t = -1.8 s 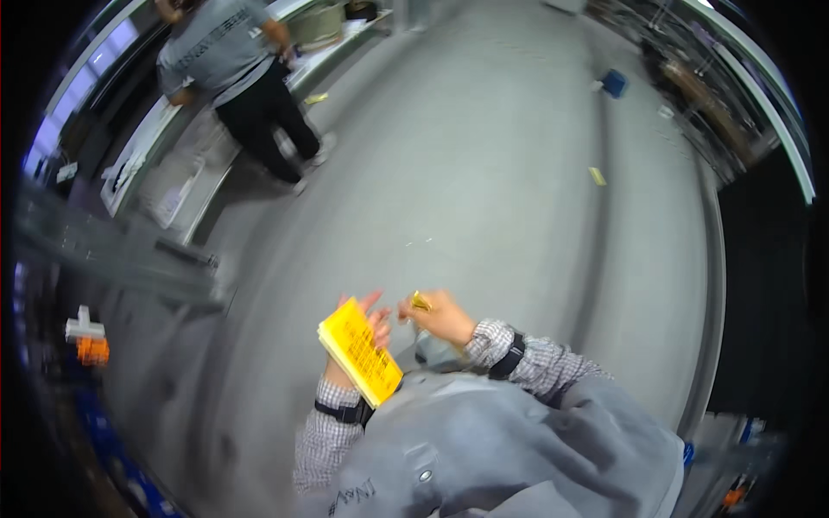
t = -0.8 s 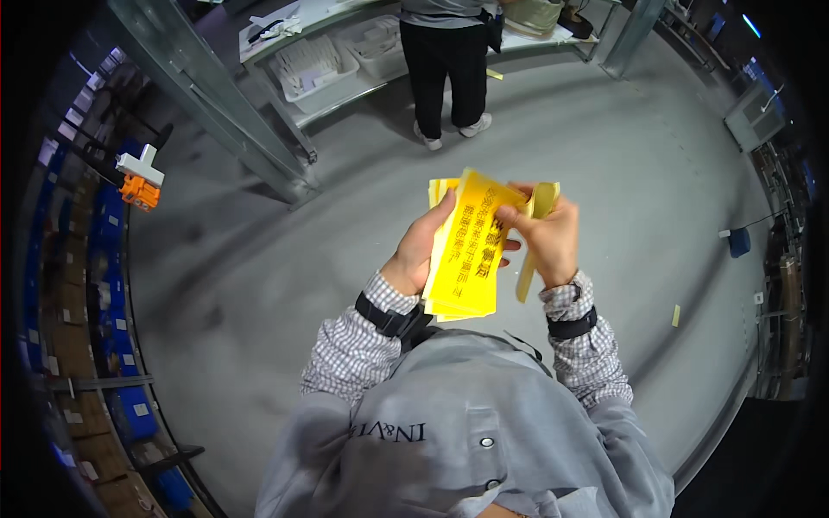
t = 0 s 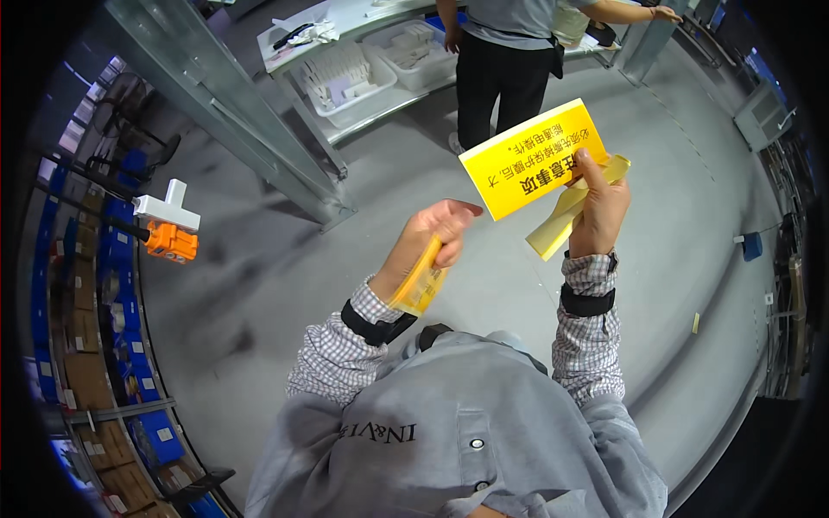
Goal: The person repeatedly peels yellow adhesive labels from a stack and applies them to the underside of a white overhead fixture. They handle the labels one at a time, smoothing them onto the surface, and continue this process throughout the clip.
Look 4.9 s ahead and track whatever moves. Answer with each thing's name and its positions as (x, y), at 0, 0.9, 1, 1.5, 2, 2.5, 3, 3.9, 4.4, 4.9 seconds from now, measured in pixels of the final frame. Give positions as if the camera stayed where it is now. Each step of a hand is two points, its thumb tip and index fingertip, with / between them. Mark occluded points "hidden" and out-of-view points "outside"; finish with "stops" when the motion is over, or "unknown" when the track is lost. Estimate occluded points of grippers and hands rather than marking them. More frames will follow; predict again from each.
stack of yellow labels: (420, 278) (477, 247) (484, 246) (495, 246) (461, 249) (465, 246) (371, 225) (477, 173) (446, 153) (378, 170)
yellow warning label: (534, 159) (502, 144) (493, 143) (475, 160) (475, 157) (460, 155) (503, 102) outside (487, 22) (487, 55)
folded pale yellow backing paper: (570, 214) (588, 174) (559, 163) (540, 162) (530, 161) (504, 177) (564, 163) (546, 107) (550, 118) (602, 74)
pale yellow backing sheet: hidden hidden hidden hidden hidden hidden (394, 137) (484, 121) (474, 128) (434, 216)
left hand: (460, 207)/(479, 217) (490, 169)/(497, 173) (496, 165)/(503, 171) (497, 167)/(497, 174) (473, 171)/(476, 176) (473, 167)/(462, 179) (345, 162)/(356, 169) (503, 112)/(444, 48) (435, 65)/(430, 73) (433, 54)/(409, 90)
right hand: (583, 150)/(588, 153) (555, 138)/(556, 130) (530, 150)/(526, 143) (516, 167)/(517, 163) (502, 154)/(497, 157) (477, 160)/(474, 166) (562, 93)/(556, 101) (550, 13)/outside (574, 27)/(534, 10) (558, 52)/(556, 33)

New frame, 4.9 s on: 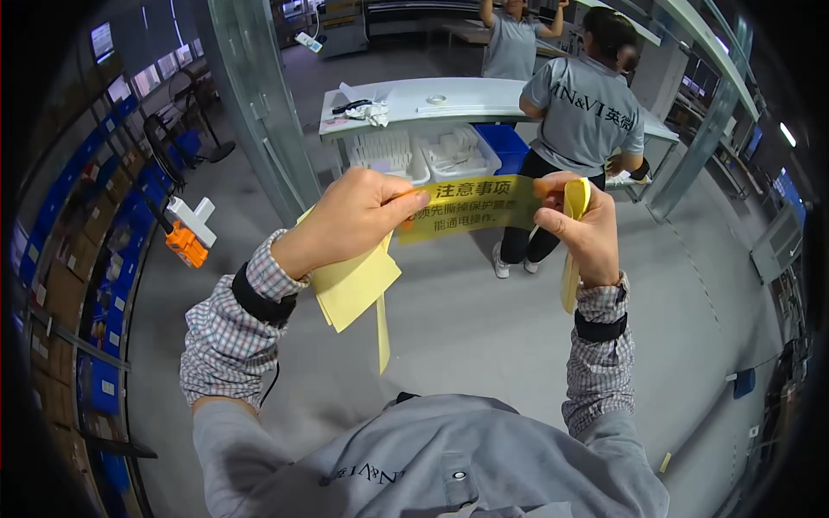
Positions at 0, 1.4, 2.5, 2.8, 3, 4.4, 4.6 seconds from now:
stack of yellow labels: (351, 281) (343, 199) (246, 37) (225, 18) (215, 11) outside outside
yellow warning label: (469, 206) (467, 58) outside outside outside outside outside
folded pale yellow backing paper: (574, 236) (542, 31) outside outside outside outside outside
pale yellow backing sheet: (382, 330) (396, 181) (276, 22) (256, 3) outside outside outside
left hand: (421, 198)/(398, 221) (363, 106)/(341, 88) outside outside outside outside outside
right hand: (535, 211)/(544, 189) (497, 8)/(504, 9) outside outside outside outside outside

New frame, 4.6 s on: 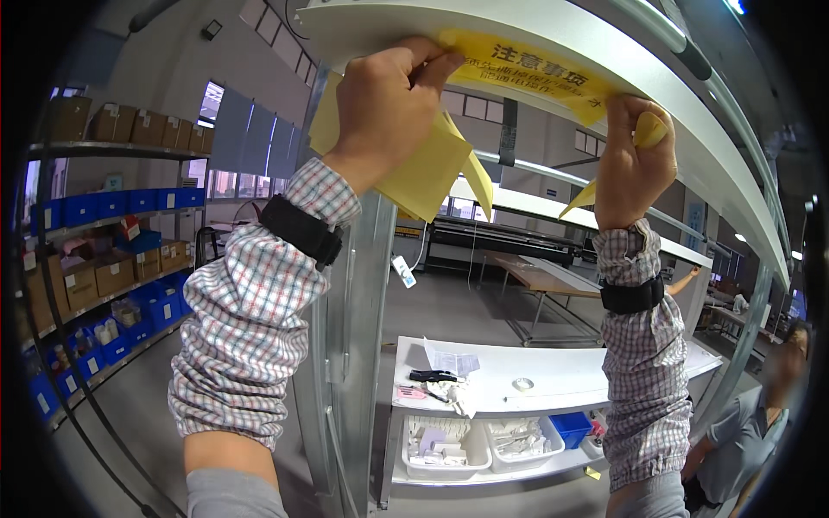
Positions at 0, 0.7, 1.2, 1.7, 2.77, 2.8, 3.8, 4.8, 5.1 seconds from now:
stack of yellow labels: (417, 168) (430, 168) (370, 182) (373, 345) outside outside (664, 499) (660, 441) (662, 442)
yellow warning label: (531, 74) (523, 70) (502, 76) hidden hidden hidden hidden hidden hidden
folded pale yellow backing paper: (641, 142) (643, 135) (601, 164) (430, 240) (692, 503) (685, 510) outside (685, 414) hidden
pale yellow backing sheet: (477, 179) (502, 171) (432, 184) (424, 352) outside outside outside hidden hidden
left hand: (457, 61)/(449, 62) (452, 57)/(436, 60) (384, 97)/(368, 121) (412, 272)/(407, 293) (677, 486)/(676, 498) (672, 500)/(669, 514) (676, 486)/(678, 498) (662, 434)/(662, 443) (664, 435)/(664, 443)
right hand: (617, 100)/(623, 104) (613, 93)/(633, 102) (578, 131)/(587, 127) (414, 259)/(428, 246) (683, 503)/(684, 493) (674, 509)/(676, 499) (703, 515)/outside (681, 412)/(681, 412) (674, 421)/(675, 424)

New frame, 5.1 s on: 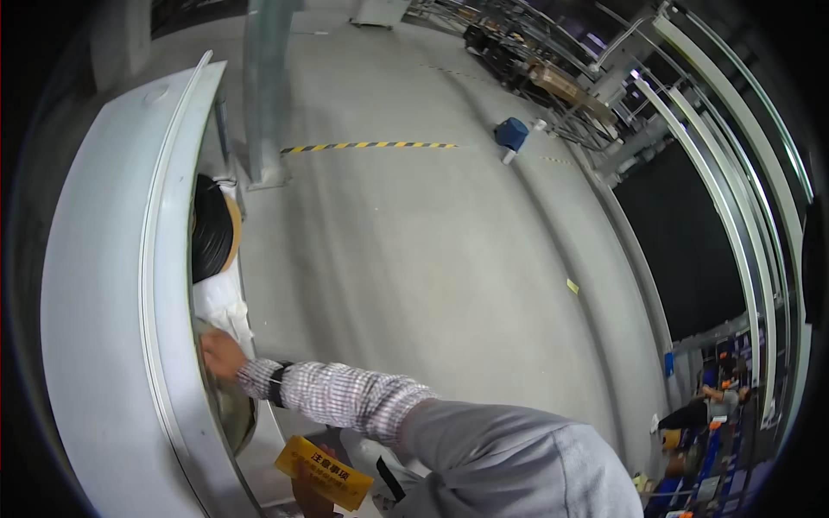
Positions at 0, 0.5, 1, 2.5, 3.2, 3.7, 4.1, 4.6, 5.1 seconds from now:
stack of yellow labels: (324, 473) (399, 423) (472, 390) (591, 373) (578, 384) (571, 386) (566, 393) (583, 378) (598, 305)
yellow warning label: hidden (403, 425) (485, 392) (631, 302) (621, 308) (580, 338) (565, 331) (579, 321) (589, 254)
left hand: (299, 463)/(310, 452) (390, 404)/(397, 394) (462, 365)/(472, 358) (612, 318)/(609, 323) (597, 330)/(595, 333) (586, 339)/(585, 345) (577, 351)/(572, 355) (591, 341)/(588, 344) (606, 270)/(601, 273)
right hand: (203, 356)/(205, 347) (388, 387)/(396, 383) (491, 352)/(486, 349) (649, 284)/(642, 282) (639, 288)/(635, 286) (590, 344)/(584, 343) (585, 352)/(583, 353) (595, 339)/(590, 342) (608, 274)/(607, 274)

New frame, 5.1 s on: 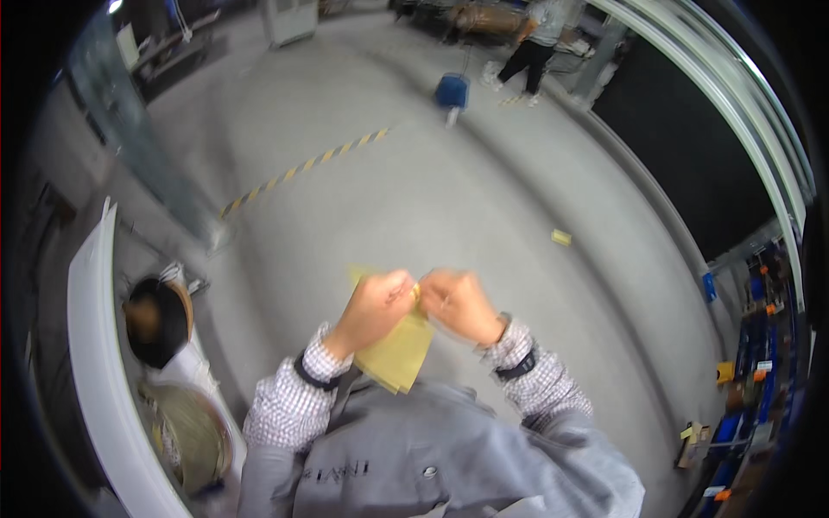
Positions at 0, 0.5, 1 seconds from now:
stack of yellow labels: (395, 352) (332, 232) (378, 214)
yellow warning label: (369, 282) (400, 208) (437, 153)
left hand: (412, 293)/(407, 299) (374, 177)/(379, 183) (398, 162)/(401, 166)
right hand: (424, 297)/(424, 295) (388, 176)/(390, 185) (415, 125)/(422, 136)

